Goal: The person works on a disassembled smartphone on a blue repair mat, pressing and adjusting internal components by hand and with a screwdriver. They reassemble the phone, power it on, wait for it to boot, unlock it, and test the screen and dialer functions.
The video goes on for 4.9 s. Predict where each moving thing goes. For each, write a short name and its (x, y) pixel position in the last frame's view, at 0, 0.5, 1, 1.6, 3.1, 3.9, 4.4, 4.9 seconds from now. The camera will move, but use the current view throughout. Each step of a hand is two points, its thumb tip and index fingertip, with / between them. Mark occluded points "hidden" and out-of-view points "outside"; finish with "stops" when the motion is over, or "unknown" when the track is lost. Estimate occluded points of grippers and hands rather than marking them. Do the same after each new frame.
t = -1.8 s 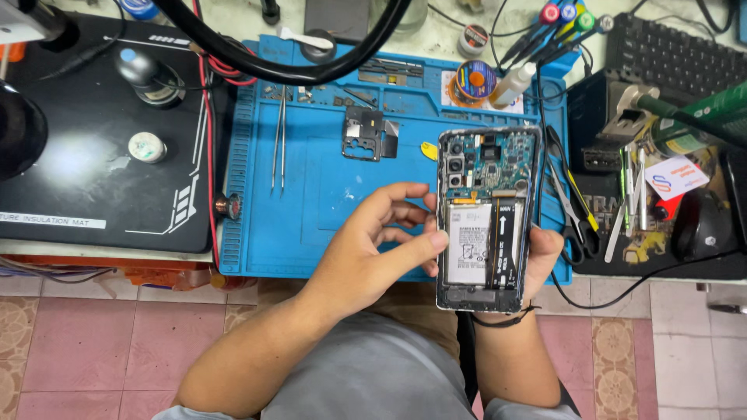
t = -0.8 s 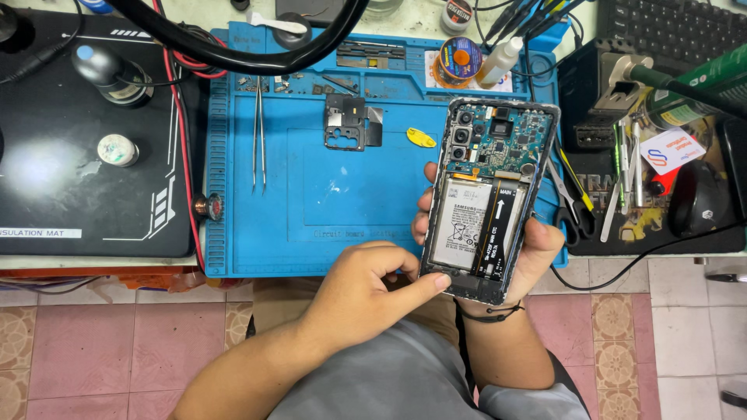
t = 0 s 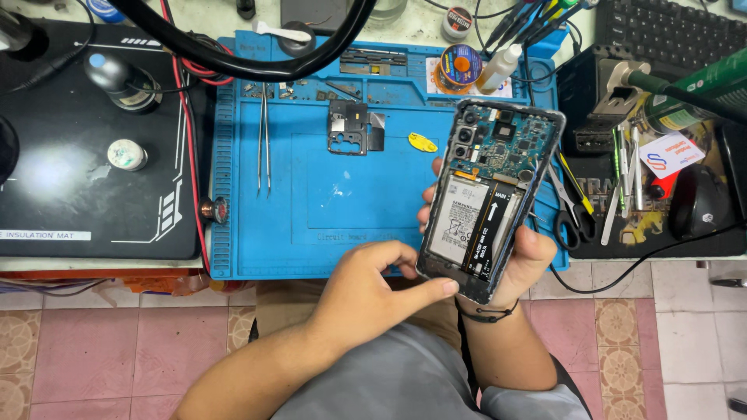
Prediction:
black smartphone with open back: (491, 199) (394, 177) (342, 169) (343, 175) stops
left hand: (449, 292)/(420, 278) (343, 171)/(409, 163) (276, 156)/(375, 159) (281, 161)/(374, 165) (285, 160)/(378, 168) (281, 160)/(376, 165) stops
right hand: (530, 231)/(452, 171) (358, 232)/(428, 148) (407, 211)/(417, 165) (403, 230)/(402, 201) (400, 231)/(410, 178) (394, 228)/(394, 202) (390, 219)/(393, 199) (369, 203)/(391, 203)

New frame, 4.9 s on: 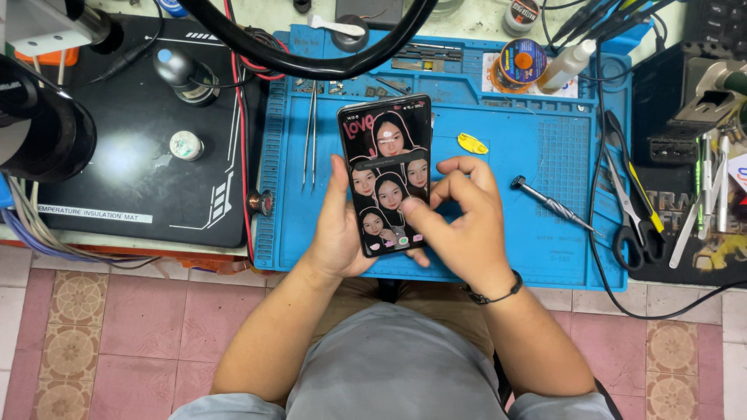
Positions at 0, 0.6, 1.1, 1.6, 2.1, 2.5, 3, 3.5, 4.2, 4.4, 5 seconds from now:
left hand: (330, 157)/(420, 163) (331, 155)/(421, 165) (328, 161)/(424, 179) (332, 159)/(423, 173) (333, 161)/(416, 166) (332, 161)/(422, 173) (326, 161)/(423, 174) (327, 161)/(421, 171) (325, 157)/(424, 176) stops
right hand: (411, 204)/(434, 206) (426, 231)/(431, 209) (415, 239)/(432, 209) (412, 230)/(434, 206) (405, 201)/(435, 187) (431, 225)/(441, 210) (430, 230)/(439, 211) (430, 232)/(438, 213) (430, 233)/(438, 212) (427, 233)/(441, 208) (413, 218)/(432, 199)

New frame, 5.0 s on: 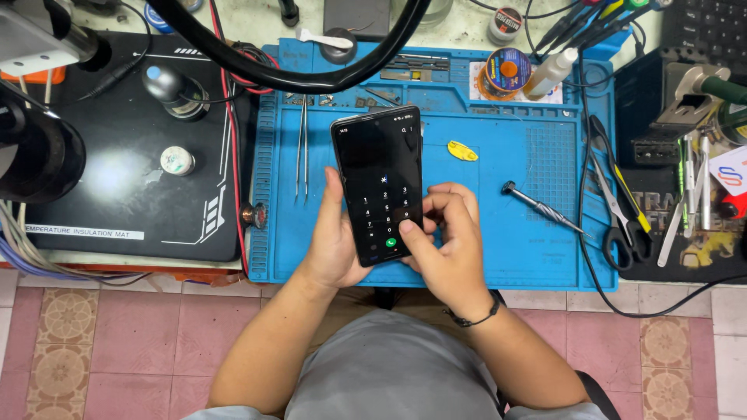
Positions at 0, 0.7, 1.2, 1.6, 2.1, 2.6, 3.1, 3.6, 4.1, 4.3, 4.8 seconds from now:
right hand: (405, 225)/(422, 205) (407, 216)/(420, 209) (421, 232)/(422, 208) (419, 238)/(421, 210) (409, 240)/(420, 213) (410, 242)/(419, 213) (410, 242)/(421, 214) (415, 240)/(422, 216) (410, 239)/(419, 216) (401, 235)/(420, 214) (382, 238)/(421, 215)

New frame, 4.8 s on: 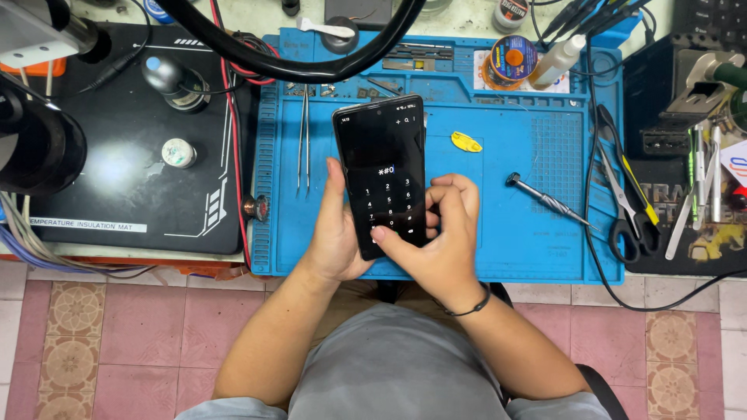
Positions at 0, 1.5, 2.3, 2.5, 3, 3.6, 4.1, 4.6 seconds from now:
right hand: (383, 230)/(423, 207) (415, 224)/(423, 203) (410, 227)/(417, 210) (407, 226)/(414, 211) (410, 225)/(416, 211) (421, 223)/(426, 206) stops

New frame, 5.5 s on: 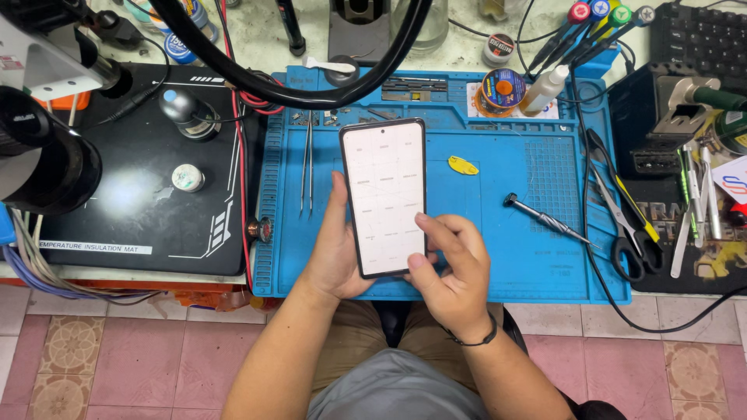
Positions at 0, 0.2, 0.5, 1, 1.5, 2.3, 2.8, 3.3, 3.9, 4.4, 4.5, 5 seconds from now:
black smartphone with open back: (385, 198) (387, 198) (390, 200) (400, 208) (402, 210) (403, 210) (400, 207) (402, 207) (405, 208) (404, 208) (404, 208) (386, 196)
left hand: (329, 176)/(411, 181) (332, 175)/(409, 175) (333, 175)/(426, 185) (343, 178)/(436, 200) (345, 178)/(436, 200) (346, 177)/(438, 201) (343, 176)/(437, 200) (344, 177)/(436, 199) (347, 178)/(438, 192) (347, 176)/(439, 192) (348, 176)/(438, 190) (327, 178)/(420, 197)
right hand: (414, 257)/(420, 220) (404, 261)/(415, 215) (430, 250)/(450, 197) (442, 214)/(452, 183) (442, 219)/(454, 184) (444, 219)/(452, 184) (441, 219)/(450, 194) (442, 218)/(450, 193) (431, 226)/(451, 194) (441, 228)/(454, 193) (441, 228)/(454, 192) (438, 238)/(444, 209)

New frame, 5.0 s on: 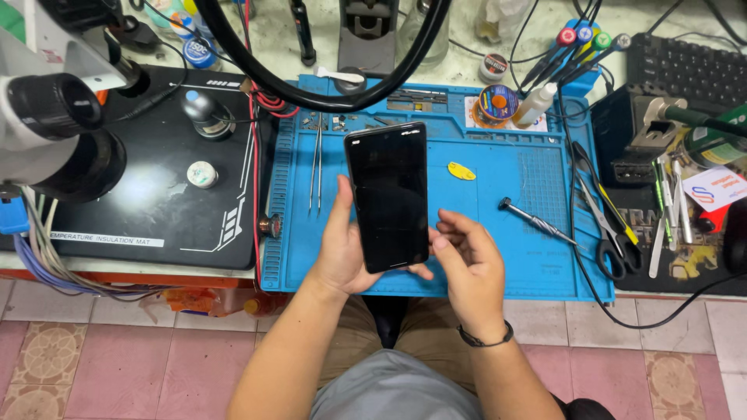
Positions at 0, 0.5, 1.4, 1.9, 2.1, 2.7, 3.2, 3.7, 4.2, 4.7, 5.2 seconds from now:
black smartphone with open back: (390, 197) (388, 198) (391, 200) (403, 203) (404, 204) (408, 205) (402, 203) (398, 201) stops
left hand: (334, 179)/(421, 199) (333, 180)/(422, 198) (336, 178)/(420, 188) (351, 179)/(431, 193) (351, 180)/(432, 197) (356, 181)/(435, 196) (347, 180)/(431, 193) (342, 180)/(430, 195) stops
right hand: (436, 238)/(442, 211) (424, 241)/(430, 213) (425, 231)/(453, 180) (379, 159)/(439, 129) (407, 158)/(445, 126) (383, 166)/(443, 131) (465, 179)/(470, 151) (448, 215)/(445, 197) (419, 248)/(418, 226) (422, 241)/(422, 229) (428, 242)/(424, 229)

